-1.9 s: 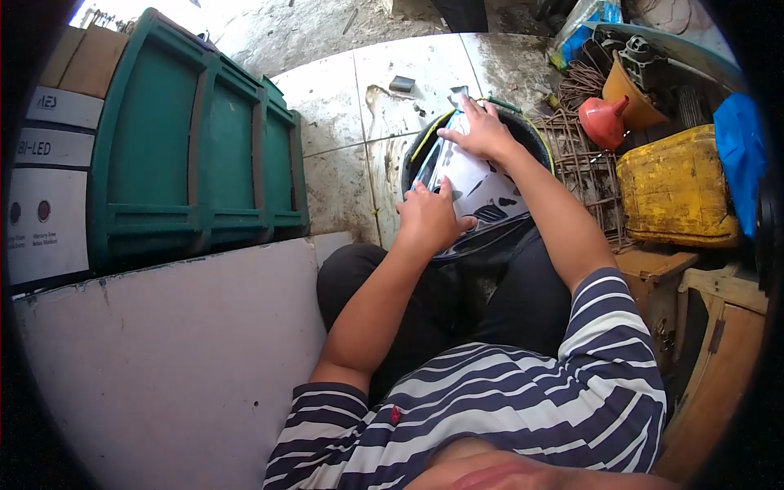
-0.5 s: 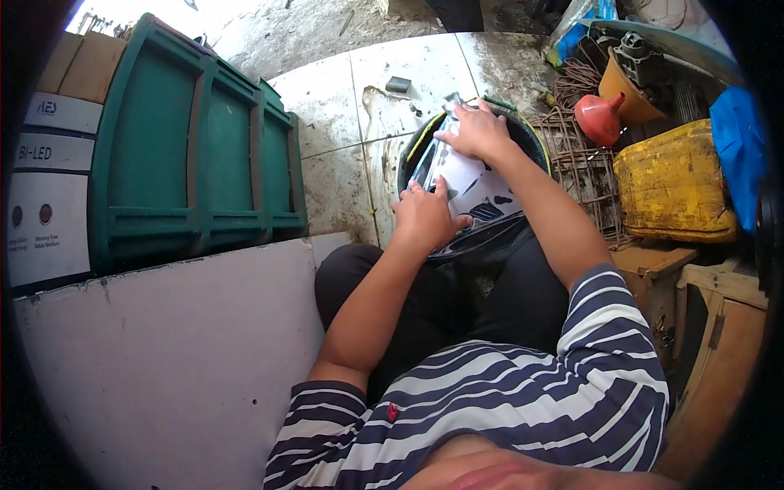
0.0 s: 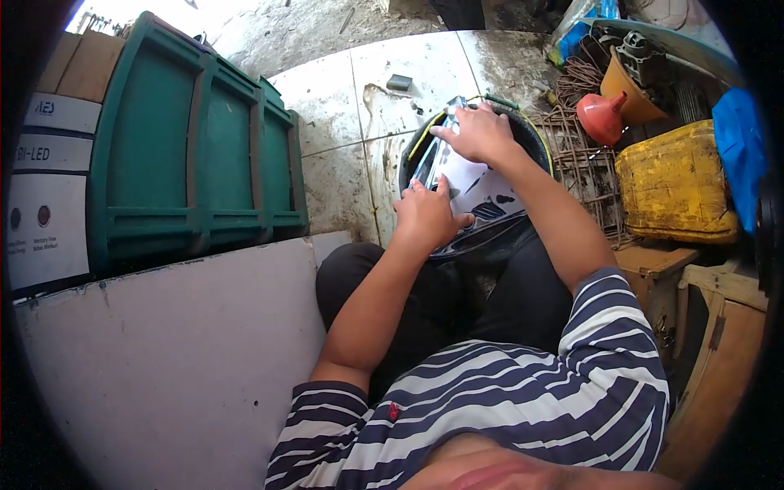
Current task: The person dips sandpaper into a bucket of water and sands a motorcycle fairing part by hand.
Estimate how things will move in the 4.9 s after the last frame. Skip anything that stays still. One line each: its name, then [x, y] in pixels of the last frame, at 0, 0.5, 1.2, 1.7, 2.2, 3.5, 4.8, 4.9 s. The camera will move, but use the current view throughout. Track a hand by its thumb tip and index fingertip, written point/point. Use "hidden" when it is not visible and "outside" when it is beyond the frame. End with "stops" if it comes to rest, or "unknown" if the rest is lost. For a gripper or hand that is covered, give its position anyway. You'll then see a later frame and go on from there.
right hand: [437, 138]/[459, 107] [432, 133]/[460, 104] [439, 126]/[464, 102] [441, 121]/[461, 96] [441, 130]/[463, 104] [438, 128]/[461, 97] [452, 128]/[463, 102] [454, 130]/[462, 106]

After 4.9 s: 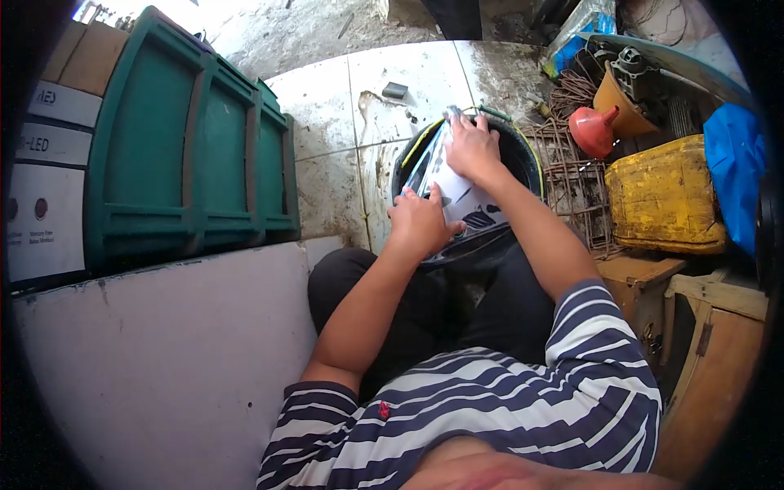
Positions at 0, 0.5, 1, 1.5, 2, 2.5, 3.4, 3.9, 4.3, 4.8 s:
white motorcycle fairing part with blue edge: [463, 195] [462, 196] [460, 203] [459, 208] stops
small gray sandpaper piece: [452, 114] [454, 114] [453, 123] [453, 164] [435, 142] [428, 148] [414, 164] [409, 194] [418, 174] [408, 201]
left hand: [462, 227]/[429, 183] [462, 229]/[428, 181] [457, 231]/[430, 186] [456, 244]/[435, 207] [460, 245]/[438, 206] [462, 249]/[440, 204] [458, 258]/[420, 221] stops
right hand: [448, 141]/[456, 117] [456, 139]/[458, 116] [457, 151]/[454, 128] [469, 189]/[456, 167] [439, 157]/[439, 144] [442, 161]/[436, 150] [435, 177]/[426, 171] [433, 200]/[423, 200] [438, 182]/[432, 177] [430, 214]/[426, 208]

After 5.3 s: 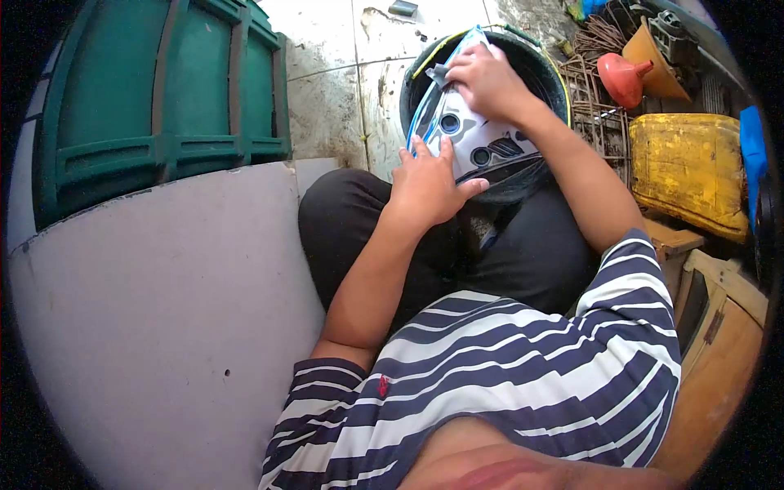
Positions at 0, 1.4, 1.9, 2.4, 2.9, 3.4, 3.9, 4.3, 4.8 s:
small gray sandpaper piece: [439, 76] [416, 92] [441, 60] [433, 70] [435, 72] [458, 44] [437, 74] [452, 52] [440, 71]
right hand: [460, 89]/[454, 81] [436, 119]/[428, 99] [453, 89]/[447, 72] [450, 91]/[442, 75] [453, 95]/[447, 81] [473, 60]/[459, 46] [456, 95]/[448, 78] [455, 76]/[458, 59] [448, 89]/[448, 78]

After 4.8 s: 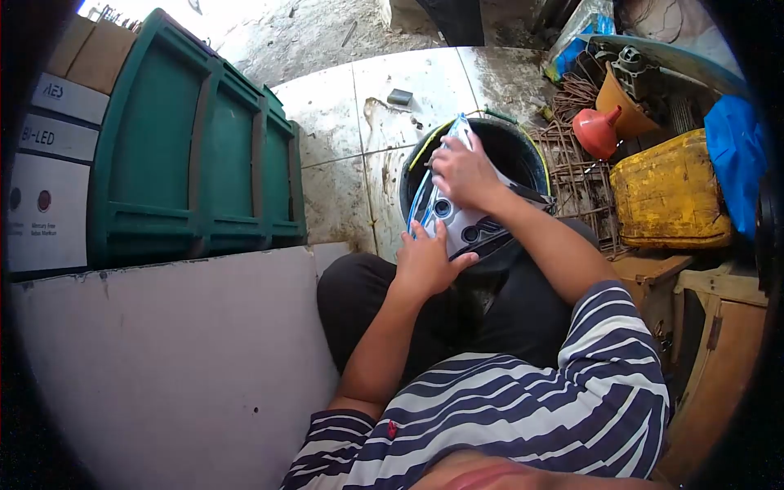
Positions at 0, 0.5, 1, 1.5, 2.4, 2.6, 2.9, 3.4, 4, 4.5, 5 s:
small gray sandpaper piece: [431, 163] [441, 152] [443, 144] [432, 151] [434, 147] [443, 137] [443, 141] [433, 149] [438, 152] [431, 168] [444, 143]
right hand: [439, 178]/[439, 168] [444, 170]/[445, 161] [447, 160]/[446, 152] [442, 173]/[437, 167] [443, 165]/[444, 161] [449, 146]/[446, 143] [452, 146]/[446, 146] [448, 161]/[442, 159] [447, 157]/[444, 157] [444, 173]/[440, 173] [453, 146]/[445, 146]

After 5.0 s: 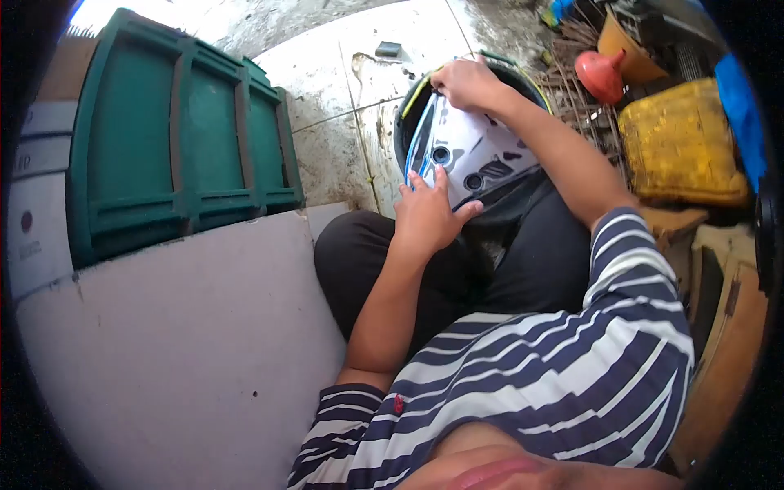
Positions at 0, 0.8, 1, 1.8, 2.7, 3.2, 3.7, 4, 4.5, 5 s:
small gray sandpaper piece: [437, 88] [425, 121] [437, 86] [453, 99] [446, 81] [446, 82] [445, 83] [447, 77] [436, 99] [437, 98]
left hand: [475, 206]/[430, 166] [468, 196]/[444, 159] [469, 198]/[444, 160] [470, 196]/[448, 168] [463, 160]/[431, 123] [471, 171]/[443, 136] stops
right hand: [447, 90]/[438, 92] [441, 123]/[435, 125] [446, 93]/[438, 92] [465, 111]/[460, 109] [451, 93]/[443, 87] [448, 91]/[445, 77] [444, 97]/[446, 82] [444, 92]/[446, 77] [439, 114]/[436, 97] [439, 107]/[437, 97]

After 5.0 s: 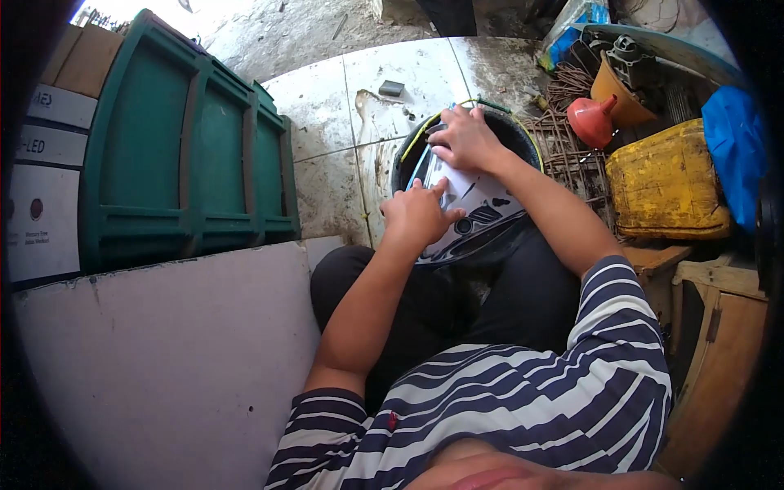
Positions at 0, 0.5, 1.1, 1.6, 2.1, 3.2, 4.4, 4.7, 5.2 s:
right hand: [437, 153]/[435, 142] [441, 146]/[438, 140] [441, 145]/[441, 142] [436, 160]/[433, 156] [439, 158]/[435, 152] [441, 147]/[437, 144] [445, 139]/[440, 137] [445, 137]/[440, 136] [440, 156]/[436, 155]

